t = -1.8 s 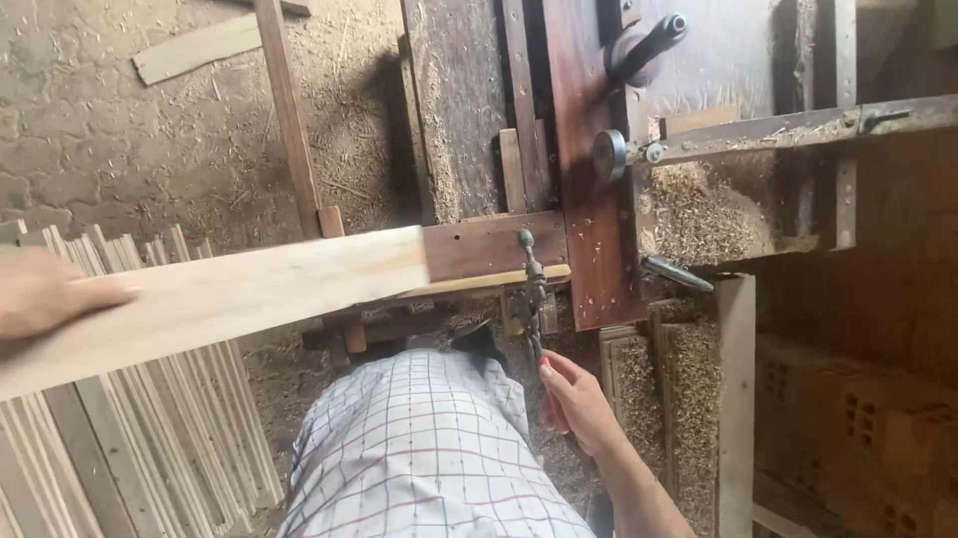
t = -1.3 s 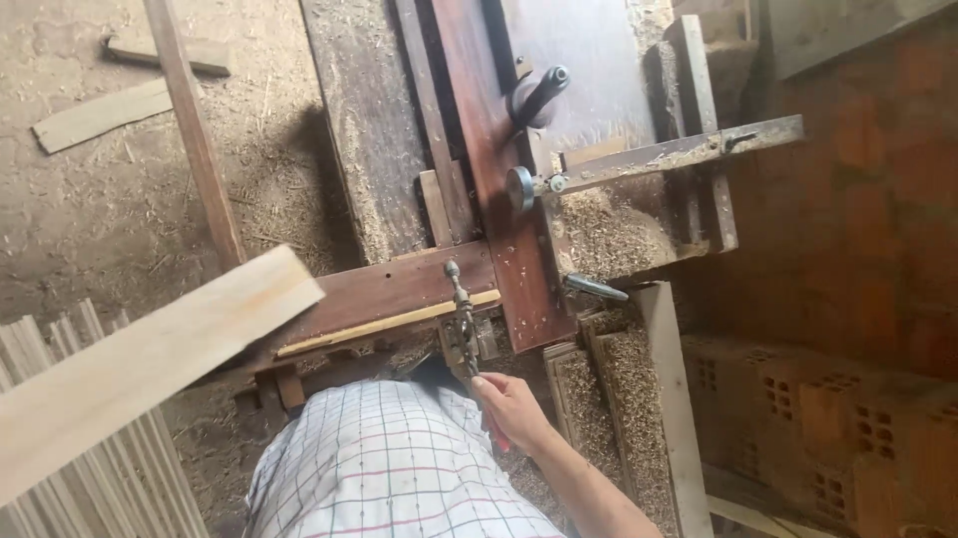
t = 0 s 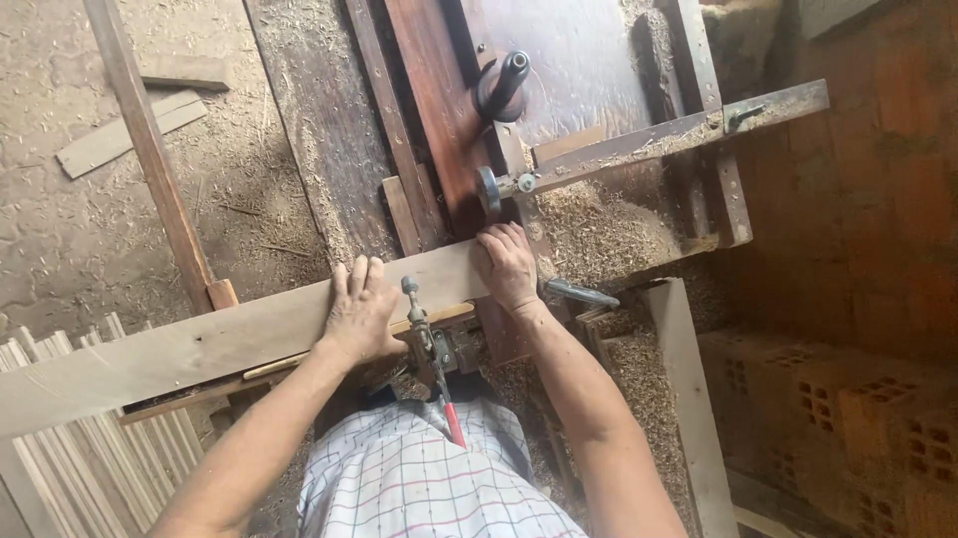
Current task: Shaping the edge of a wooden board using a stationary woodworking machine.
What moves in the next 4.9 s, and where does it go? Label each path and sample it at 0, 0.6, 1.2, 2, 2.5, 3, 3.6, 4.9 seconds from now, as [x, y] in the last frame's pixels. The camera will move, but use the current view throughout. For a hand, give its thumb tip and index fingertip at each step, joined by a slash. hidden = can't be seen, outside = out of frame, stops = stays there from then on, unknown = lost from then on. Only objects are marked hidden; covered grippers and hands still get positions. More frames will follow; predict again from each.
long pale wooden board: [239, 338] [261, 321] [256, 340] [218, 235] [225, 171] [222, 156] [212, 146] [196, 129]
reddish wooden sliding sled: [307, 356] [307, 356] [299, 368] [253, 269] [232, 208] [226, 195] [216, 184] [202, 168]
red-handled toggle clamp: [431, 351] [427, 349] [425, 351] [395, 285] [377, 242] [372, 231] [370, 221] [365, 199]
left hand: [404, 349]/[389, 297] [398, 341]/[387, 293] [400, 351]/[411, 290] [363, 271]/[377, 207] [349, 223]/[360, 160] [349, 212]/[359, 143] [345, 200]/[355, 134] [335, 178]/[342, 110]
right hand: [477, 247]/[480, 235] [427, 405]/[454, 344] [433, 440]/[450, 418] [404, 219]/[411, 171] [388, 163]/[397, 117] [384, 147]/[394, 100] [381, 138]/[391, 91] [370, 112]/[378, 65]

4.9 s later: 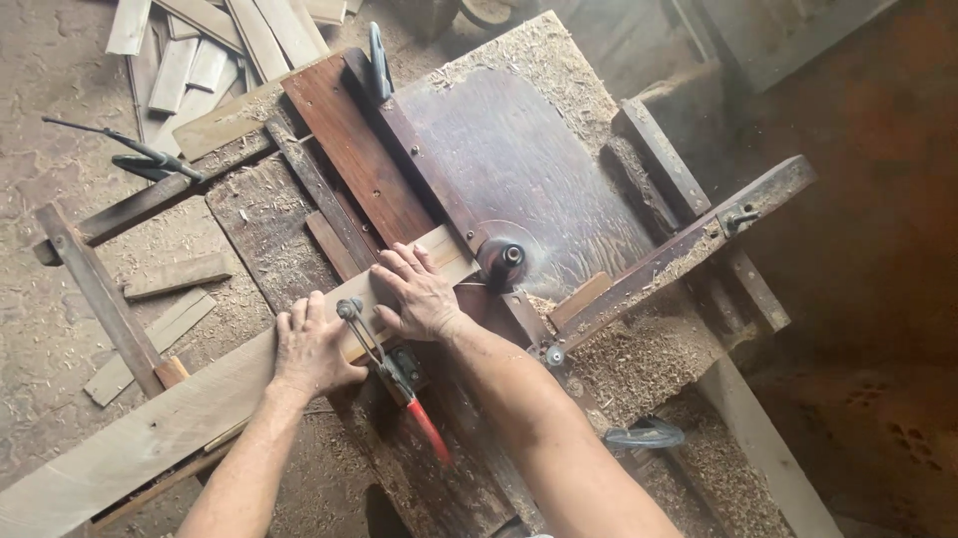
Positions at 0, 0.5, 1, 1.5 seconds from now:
long pale wooden board: [225, 393] [200, 327] [180, 335] [201, 497]
reddish wooden sliding sled: [239, 430] [214, 363] [188, 380] [303, 504]
red-handled toggle clamp: [391, 374] [365, 301] [339, 313] [461, 464]
left hand: [360, 375]/[350, 308] [338, 320]/[330, 259] [323, 318]/[283, 252] [255, 440]/[227, 448]
right hand: [379, 310]/[374, 265] [379, 349]/[383, 337] [362, 334]/[353, 360] [479, 516]/[479, 495]

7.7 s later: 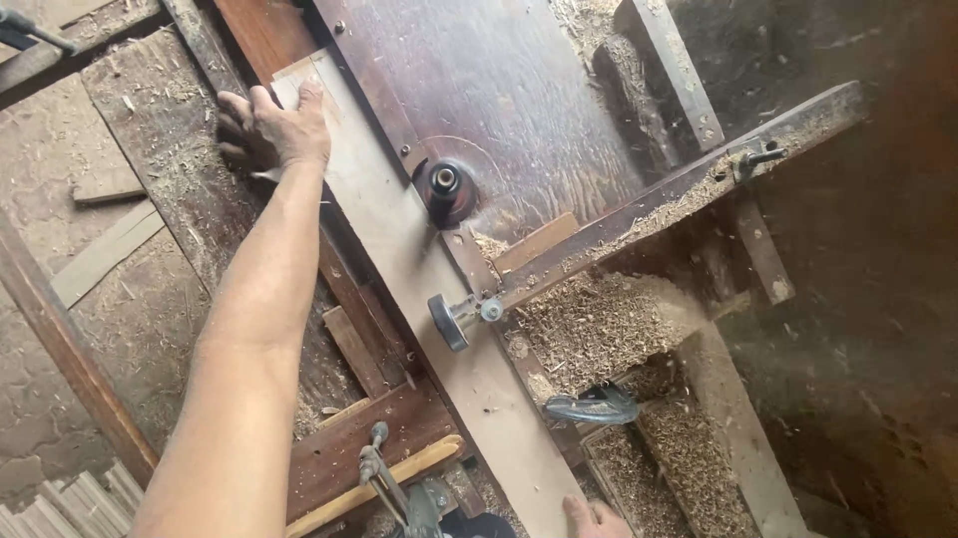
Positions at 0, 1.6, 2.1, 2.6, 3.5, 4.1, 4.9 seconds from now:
long pale wooden board: [434, 299] [437, 327] [413, 273] [400, 240] [359, 225] [366, 214] [342, 180]
left hand: [314, 76]/[278, 92] [374, 217]/[327, 225] [349, 170]/[304, 180] [316, 110]/[281, 127] [393, 272]/[355, 276] [375, 234]/[351, 241] [333, 174]/[314, 188]

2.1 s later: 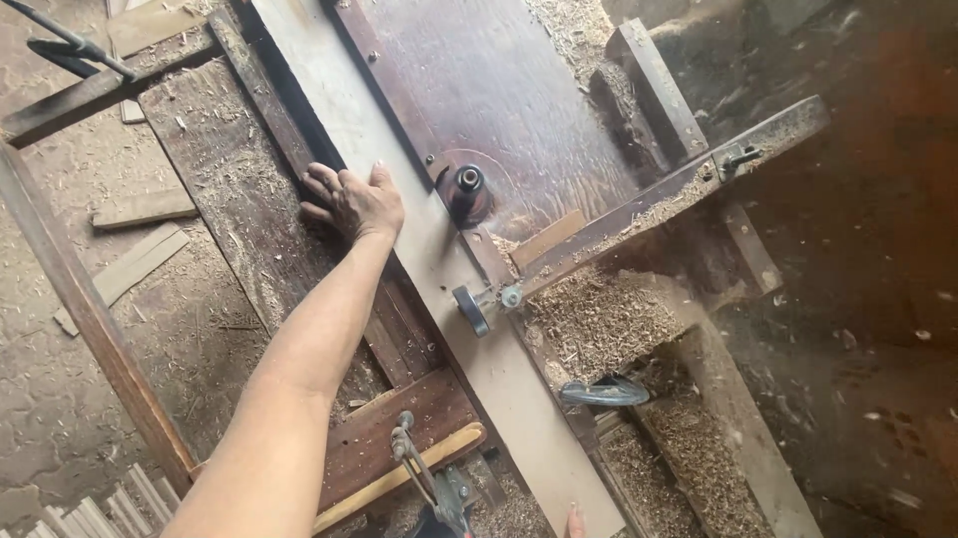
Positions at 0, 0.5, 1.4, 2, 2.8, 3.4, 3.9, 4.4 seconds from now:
long pale wooden board: [434, 262] [419, 235] [392, 209] [398, 201] [377, 172] [381, 168] [375, 154] [350, 123]
left hand: [381, 166]/[339, 176] [354, 116]/[320, 131] [417, 258]/[381, 265] [401, 224]/[377, 233] [368, 169]/[348, 183] [363, 150]/[339, 163] [355, 132]/[330, 143] [387, 174]/[342, 161]

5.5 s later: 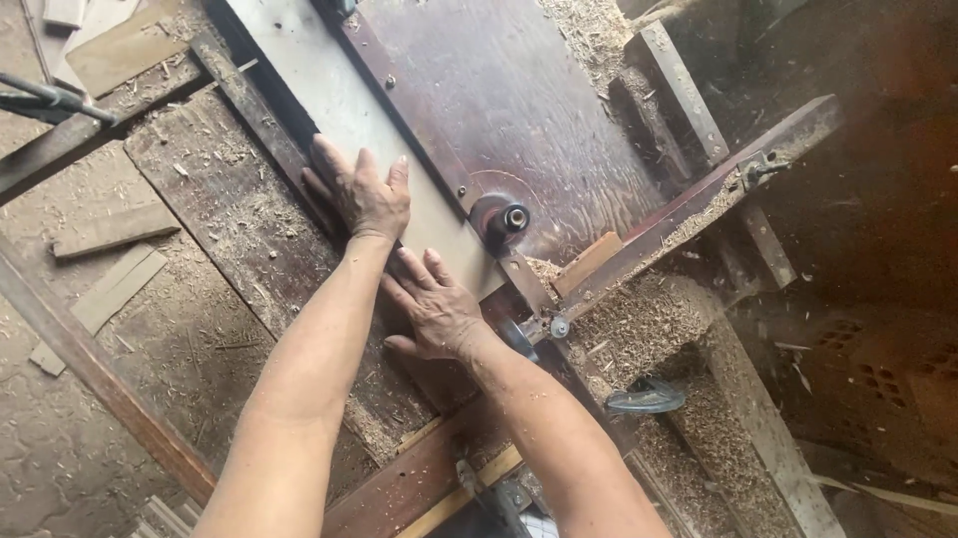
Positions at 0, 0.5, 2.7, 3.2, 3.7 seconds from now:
long pale wooden board: [359, 134] [341, 64] outside [49, 136] [49, 136]
reddish wooden sliding sled: [374, 505] [374, 505] [374, 505] [374, 505] outside
red-handled toggle clamp: [501, 513] [501, 513] [501, 513] [501, 513] [521, 520]
left hand: [405, 159]/[375, 161] [376, 115]/[345, 124] [398, 476]/[401, 448] [314, 260]/[300, 260] [422, 494]/[392, 483]
right hand: [390, 344]/[383, 268] [378, 315]/[365, 239] unknown

